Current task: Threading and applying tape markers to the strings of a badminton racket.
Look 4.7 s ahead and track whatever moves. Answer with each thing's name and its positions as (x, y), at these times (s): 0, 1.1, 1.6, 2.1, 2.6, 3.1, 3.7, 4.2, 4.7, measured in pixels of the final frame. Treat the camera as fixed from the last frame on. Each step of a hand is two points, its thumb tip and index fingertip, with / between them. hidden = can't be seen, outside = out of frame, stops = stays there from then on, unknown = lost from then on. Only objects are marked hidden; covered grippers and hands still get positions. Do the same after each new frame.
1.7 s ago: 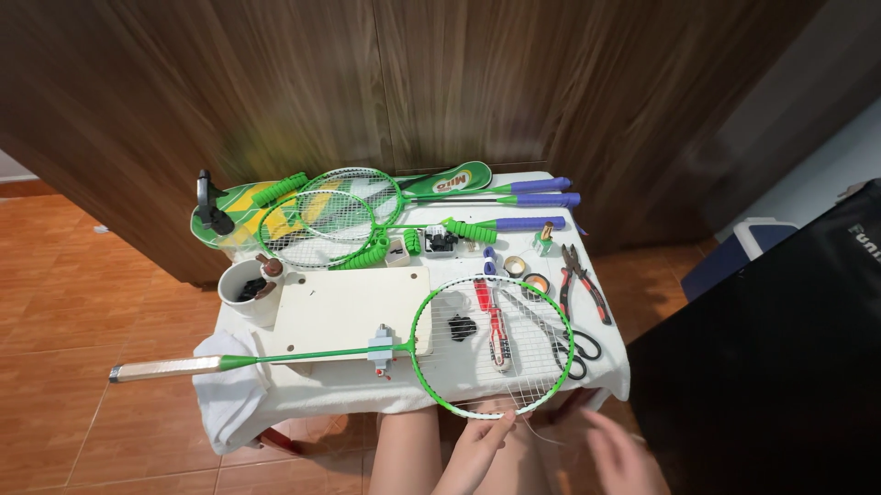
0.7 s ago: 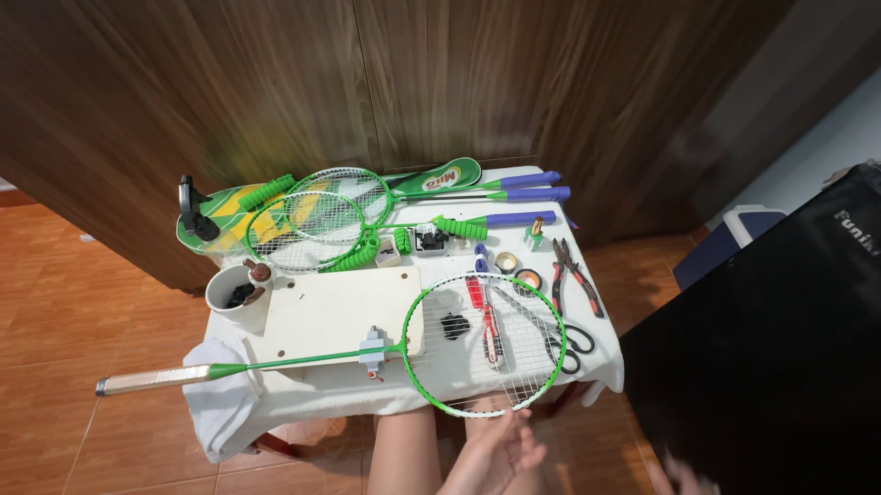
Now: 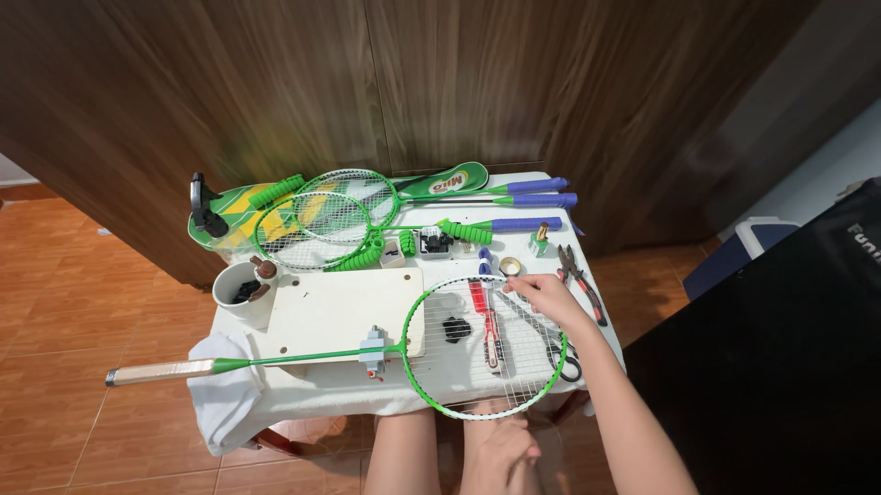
thin white racket string: (507, 371) (518, 407) (514, 407) (513, 409) (515, 410) (514, 409) (513, 407) (515, 411) (515, 419)
left hand: (525, 451)/(523, 459) (495, 417)/(487, 432) (495, 419)/(487, 434) (481, 403)/(488, 434) stops
right hand: (512, 281)/(506, 292) (535, 367)/(509, 369) (526, 344)/(502, 344) (517, 330)/(503, 333) (518, 312)/(499, 316) (523, 290)/(503, 291) (522, 301)/(502, 298) (525, 349)/(502, 346) (524, 382)/(506, 358)

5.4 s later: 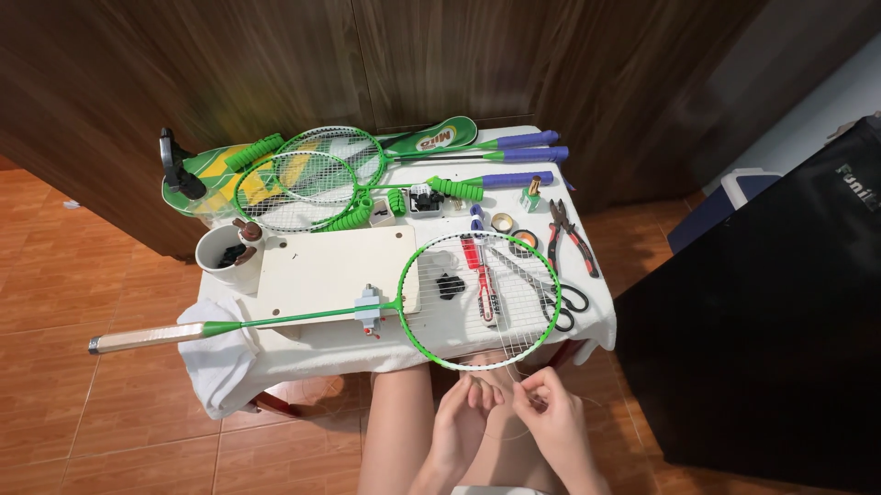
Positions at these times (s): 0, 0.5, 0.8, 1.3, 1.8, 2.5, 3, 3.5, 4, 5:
left hand: (463, 376)/(470, 404) (464, 372)/(467, 401) (468, 363)/(483, 364) (463, 362)/(500, 364) (464, 361)/(481, 390) (469, 366)/(499, 356) (457, 355)/(493, 355) (472, 363)/(490, 360) (471, 363)/(497, 356) (454, 359)/(496, 360)
right hand: (516, 387)/(527, 389) (513, 389)/(524, 394) (508, 384)/(519, 389) (510, 377)/(521, 381) (508, 380)/(514, 369) (511, 383)/(523, 379) (507, 379)/(518, 375) (508, 380)/(517, 378) (510, 379)/(519, 378) (500, 347)/(502, 340)

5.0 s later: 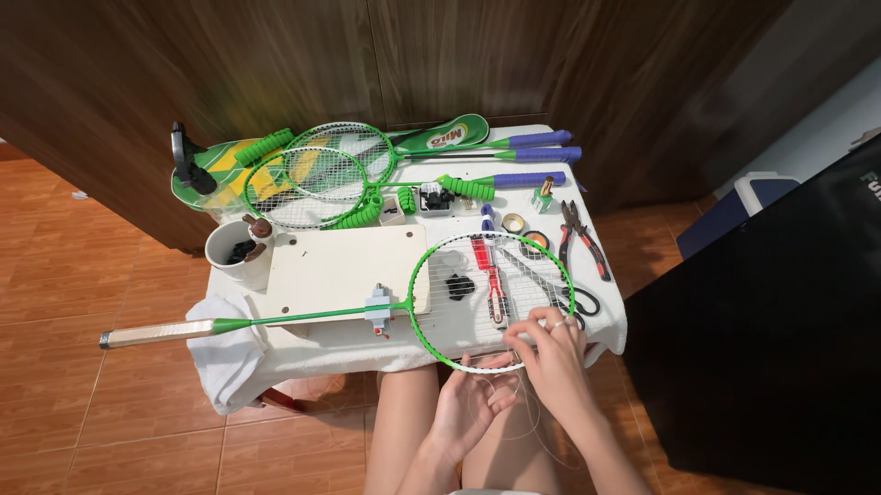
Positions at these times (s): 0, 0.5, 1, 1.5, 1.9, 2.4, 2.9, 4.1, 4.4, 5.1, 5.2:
left hand: (462, 355)/(504, 357) (452, 348)/(496, 344) (454, 363)/(494, 345) (441, 346)/(492, 337) (442, 346)/(487, 332) (444, 346)/(487, 330) (439, 343)/(479, 326) (430, 342)/(472, 324) (432, 343)/(472, 321) (429, 329)/(473, 313) (433, 330)/(474, 312)
right hand: (510, 344)/(512, 337) (510, 356)/(512, 347) (508, 359)/(504, 349) (500, 326)/(501, 320) (499, 344)/(499, 335) (500, 326)/(496, 318) (494, 327)/(498, 314) (487, 332)/(481, 321) (494, 330)/(485, 320) (483, 315)/(488, 312) (485, 316)/(486, 311)

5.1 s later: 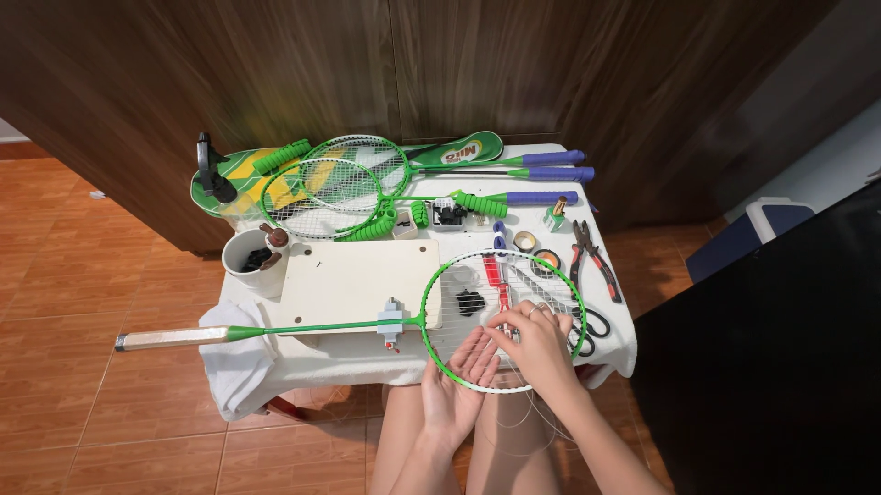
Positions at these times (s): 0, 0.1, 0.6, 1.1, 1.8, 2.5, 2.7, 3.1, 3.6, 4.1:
thin white racket string: (524, 392) (525, 392) (519, 387) (521, 376) (519, 376) (519, 365) stops
left hand: (435, 345)/(479, 330) (438, 346)/(480, 329) (432, 342)/(477, 327) (429, 334)/(478, 321) (427, 333)/(472, 315) (425, 326)/(473, 310) (425, 325)/(473, 309) (434, 320)/(475, 303) (437, 314)/(474, 298) (436, 312)/(470, 296)
right hand: (490, 332)/(494, 329) (491, 334)/(492, 329) (488, 323)/(486, 316) (485, 318)/(491, 308) (487, 320)/(485, 310) (483, 302)/(488, 292) (482, 309)/(485, 304) (481, 303)/(482, 300) (478, 285)/(481, 282) (479, 297)/(478, 290)

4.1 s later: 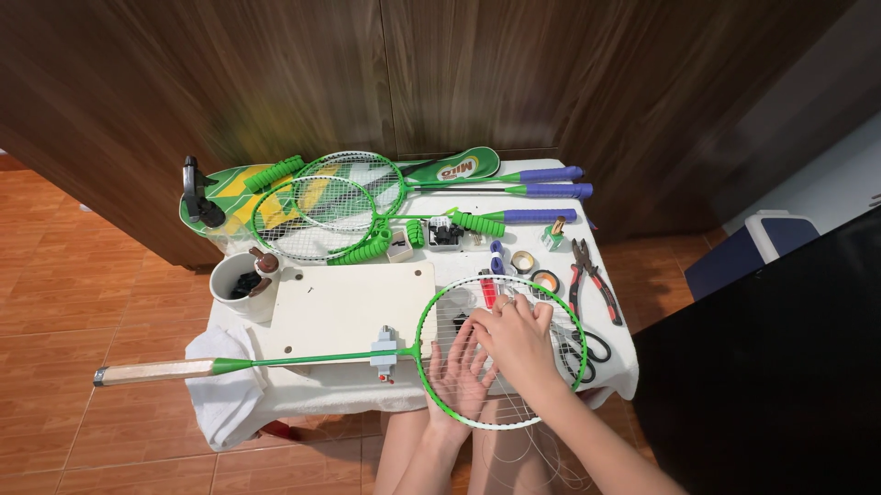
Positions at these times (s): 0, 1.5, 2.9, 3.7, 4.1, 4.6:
thin white racket string: (515, 399) (514, 389) (508, 379) stops
left hand: (434, 343)/(468, 324) (434, 329)/(469, 310) (438, 308)/(477, 294) stops
right hand: (478, 329)/(477, 322) (477, 309)/(479, 306) (477, 289)/(480, 284) (528, 249)/(523, 243) (510, 279)/(510, 278) (496, 286)/(506, 289)

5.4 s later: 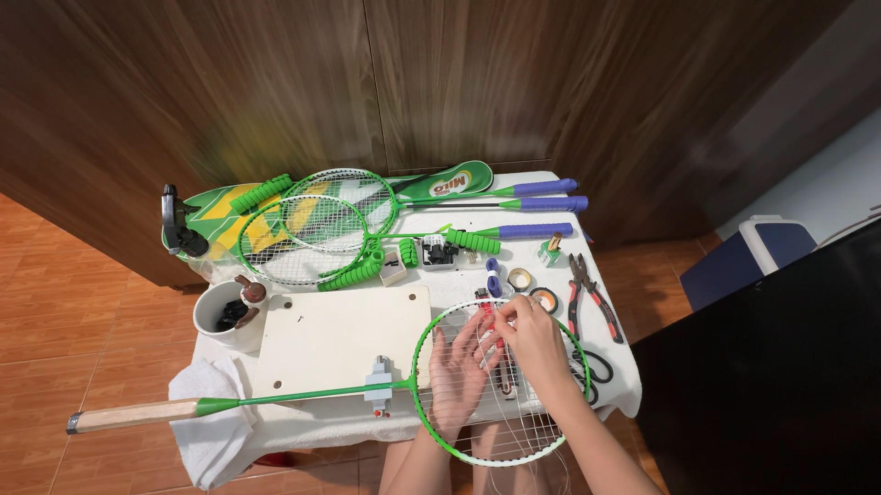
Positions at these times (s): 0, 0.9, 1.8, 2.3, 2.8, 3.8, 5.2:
thin white racket string: (507, 406) (507, 402) (508, 400) (507, 387) (512, 388) (626, 299) (520, 379)
left hand: (437, 328)/(480, 313) (437, 327)/(481, 311) (442, 320)/(492, 308) (445, 371)/(476, 364) (339, 375)/(362, 389) (431, 337)/(428, 342) (431, 339)/(429, 346)
right hand: (498, 315)/(510, 316) (497, 312)/(511, 313) (492, 291)/(497, 294) (565, 227)/(564, 217) (528, 256)/(522, 252) (787, 318)/(812, 323) (565, 280)/(560, 274)

